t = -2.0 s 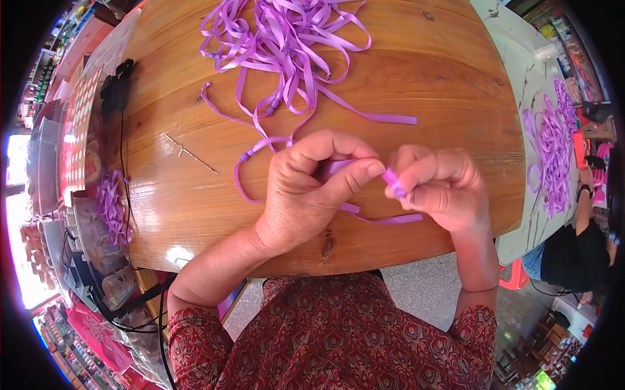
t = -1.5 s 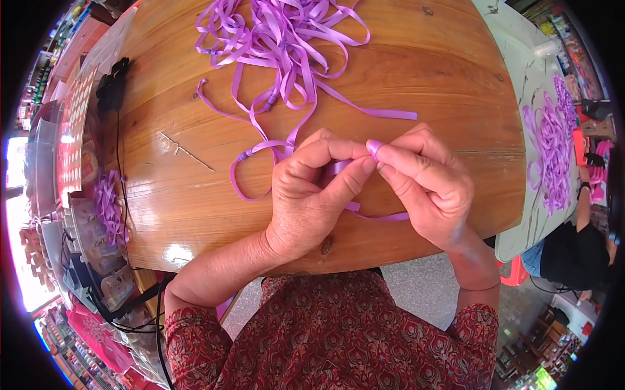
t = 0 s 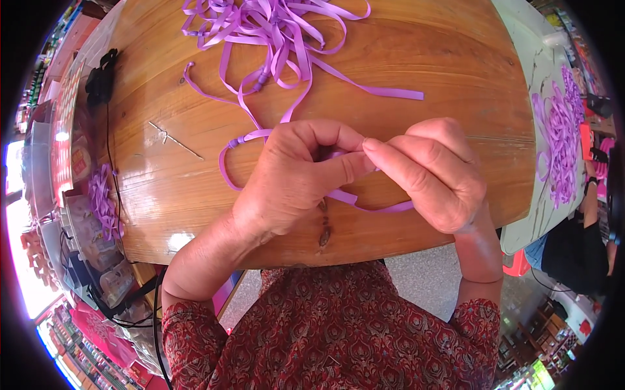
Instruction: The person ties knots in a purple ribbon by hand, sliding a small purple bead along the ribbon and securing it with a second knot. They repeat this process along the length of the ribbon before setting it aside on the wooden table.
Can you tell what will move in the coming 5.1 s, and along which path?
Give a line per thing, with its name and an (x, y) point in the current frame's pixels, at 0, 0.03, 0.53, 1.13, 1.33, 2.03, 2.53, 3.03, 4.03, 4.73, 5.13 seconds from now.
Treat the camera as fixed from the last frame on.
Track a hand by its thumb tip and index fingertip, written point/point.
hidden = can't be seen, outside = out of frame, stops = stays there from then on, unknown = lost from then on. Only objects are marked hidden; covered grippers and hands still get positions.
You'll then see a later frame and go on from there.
purple ribbon with beads: (334, 154) (334, 156) (337, 147) (343, 154) (341, 148) (343, 151) (342, 161) (330, 167) (327, 162) (308, 145) (306, 140)
left hand: (371, 153)/(371, 152) (372, 155)/(371, 155) (374, 151)/(369, 146) (375, 161)/(377, 146) (367, 152)/(374, 139) (368, 153)/(376, 143) (380, 177)/(386, 154) (377, 170)/(376, 162) (367, 164)/(369, 160) (349, 151)/(350, 145) (345, 141)/(346, 136)
right hand: (390, 169)/(377, 141) (390, 170)/(377, 142) (391, 170)/(406, 140) (398, 151)/(397, 154) (389, 148)/(391, 133) (396, 155)/(399, 145) (404, 155)/(415, 153) (408, 156)/(416, 151) (390, 170)/(394, 154) (398, 153)/(405, 140) (393, 167)/(401, 97)

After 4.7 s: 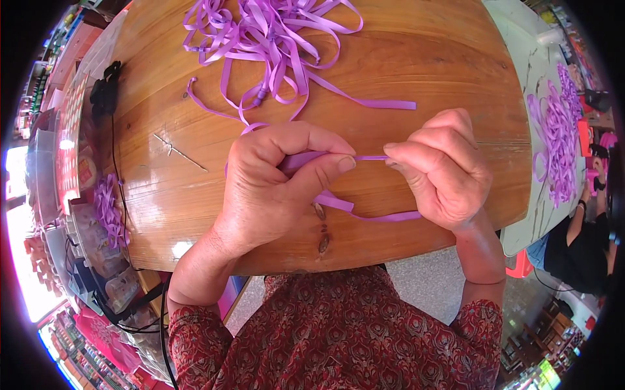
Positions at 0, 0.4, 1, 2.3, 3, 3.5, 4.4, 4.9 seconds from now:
purple ribbon with beads: (305, 158) (303, 153) (311, 158) (299, 144) (333, 153) (329, 163) stops
left hand: (343, 162)/(344, 157) (340, 153)/(340, 148) (349, 158)/(351, 154) (340, 141)/(337, 136) (363, 154)/(366, 139) (363, 156)/(362, 149) (362, 167)/(364, 162) (361, 167)/(363, 157)
right hand: (390, 162)/(396, 150) (385, 175)/(390, 109) (375, 177)/(380, 148) (374, 174)/(371, 164) (374, 155)/(363, 139) (377, 160)/(372, 131) (384, 161)/(388, 139) (384, 162)/(390, 160)

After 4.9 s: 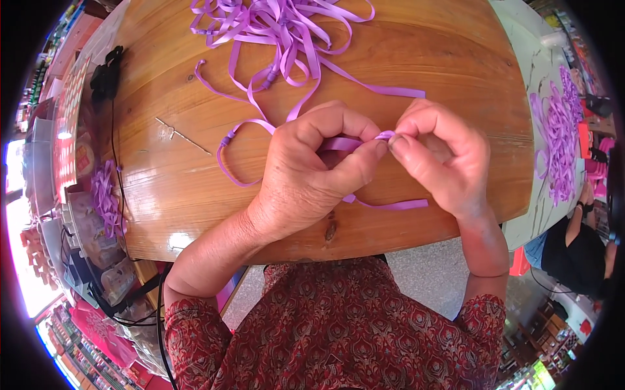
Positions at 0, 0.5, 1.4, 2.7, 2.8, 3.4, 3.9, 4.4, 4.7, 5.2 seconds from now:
purple ribbon with beads: (340, 144) (342, 142) (343, 157) (310, 157) (315, 153) (333, 95) (319, 130) (318, 176) (353, 127) (351, 120)
left hand: (373, 151)/(375, 142) (375, 149)/(384, 136) (383, 169)/(389, 151) (365, 152)/(362, 152) (364, 154)/(361, 151) (307, 119)/(306, 97) (289, 147)/(298, 131) (309, 187)/(308, 175) (183, 156)/(176, 151) (151, 160)/(147, 158)
right hand: (397, 146)/(403, 144) (394, 141)/(397, 128) (412, 147)/(418, 141) (401, 155)/(405, 142) (401, 152)/(405, 139) (554, 108)/(548, 112) (493, 98)/(537, 61) (351, 182)/(348, 169) (528, 152)/(525, 139) (575, 160)/(573, 149)

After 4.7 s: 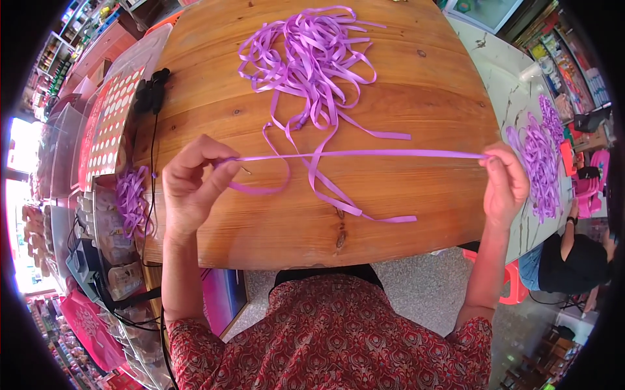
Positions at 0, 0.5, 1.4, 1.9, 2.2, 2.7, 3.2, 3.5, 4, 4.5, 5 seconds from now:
purple ribbon with beads: (356, 153) (354, 153) (400, 162) (304, 198) (364, 177) (366, 169) (376, 175) (372, 173) (362, 171) (336, 193) (325, 202)
left hand: (237, 165)/(234, 160) (199, 168)/(197, 166) (252, 215)/(238, 200) (283, 218)/(279, 209) (294, 223)/(284, 198) (302, 223)/(293, 186) (309, 215)/(314, 197) (300, 202)/(312, 200) (300, 201)/(305, 191) (328, 214)/(320, 200) (333, 214)/(332, 200)
right hand: (487, 165)/(482, 156) (545, 169)/(542, 161) (533, 157)/(529, 144) (335, 213)/(315, 176) (305, 231)/(298, 201) (305, 212)/(304, 200) (316, 206)/(315, 203) (317, 210)/(325, 211) (315, 208)/(318, 205) (328, 202)/(329, 173) (334, 194)/(331, 187)

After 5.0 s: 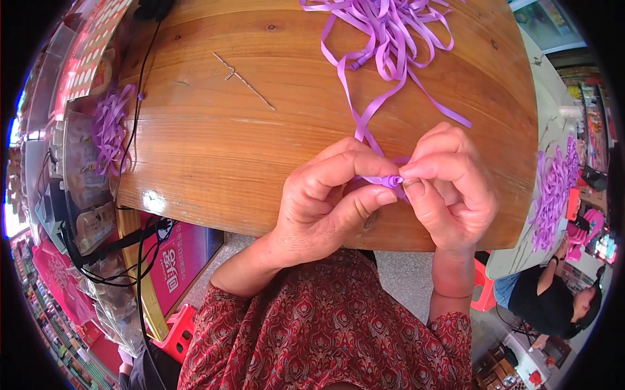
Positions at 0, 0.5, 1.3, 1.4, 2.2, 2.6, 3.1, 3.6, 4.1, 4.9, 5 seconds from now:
purple ribbon with beads: (391, 181) (398, 184) (392, 189) (389, 189) (411, 166) (389, 181) (386, 194) (410, 168) (425, 168) (451, 161) (449, 159)
left hand: (394, 199)/(398, 180) (391, 197)/(396, 187) (377, 193)/(386, 199) (377, 193)/(386, 199) (381, 194)/(384, 195) (372, 185)/(379, 190) (376, 196)/(375, 201) (362, 167)/(369, 163) (354, 161)/(359, 144) (418, 172)/(425, 158) (422, 171)/(430, 158)
right hand: (405, 174)/(412, 168) (409, 176)/(419, 173) (397, 191)/(412, 157) (391, 193)/(398, 163) (406, 181)/(413, 176) (373, 193)/(385, 145) (372, 208)/(386, 182) (384, 186)/(405, 122) (463, 182)/(468, 169) (444, 186)/(457, 178) (445, 179)/(461, 171)

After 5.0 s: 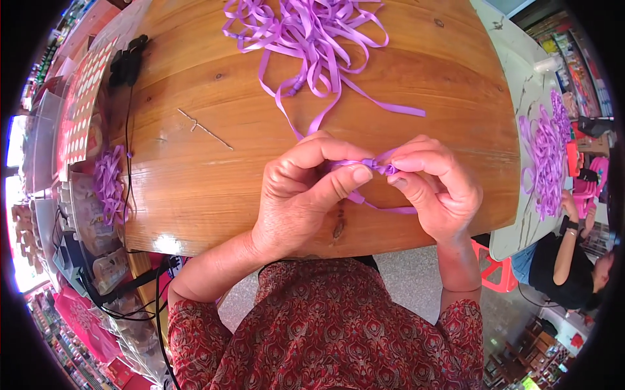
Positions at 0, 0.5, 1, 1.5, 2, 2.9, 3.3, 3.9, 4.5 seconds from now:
purple ribbon with beads: (386, 155) (383, 150) (378, 155) (380, 152) (379, 153) (397, 139) (400, 192) (301, 171) (124, 216)
left hand: (362, 174)/(365, 160) (364, 180)/(368, 163) (363, 184)/(365, 172) (368, 190)/(369, 183) (366, 192)/(367, 186) (355, 175)/(366, 168) (394, 199)/(406, 188) (184, 142)/(213, 131) (60, 197)/(66, 184)
right hand: (388, 175)/(399, 163) (382, 180)/(389, 168) (377, 181)/(380, 172) (375, 189)/(385, 163) (373, 195)/(376, 176) (374, 182)/(381, 147) (394, 201)/(397, 139) (331, 206)/(325, 184) (339, 150)/(334, 145)

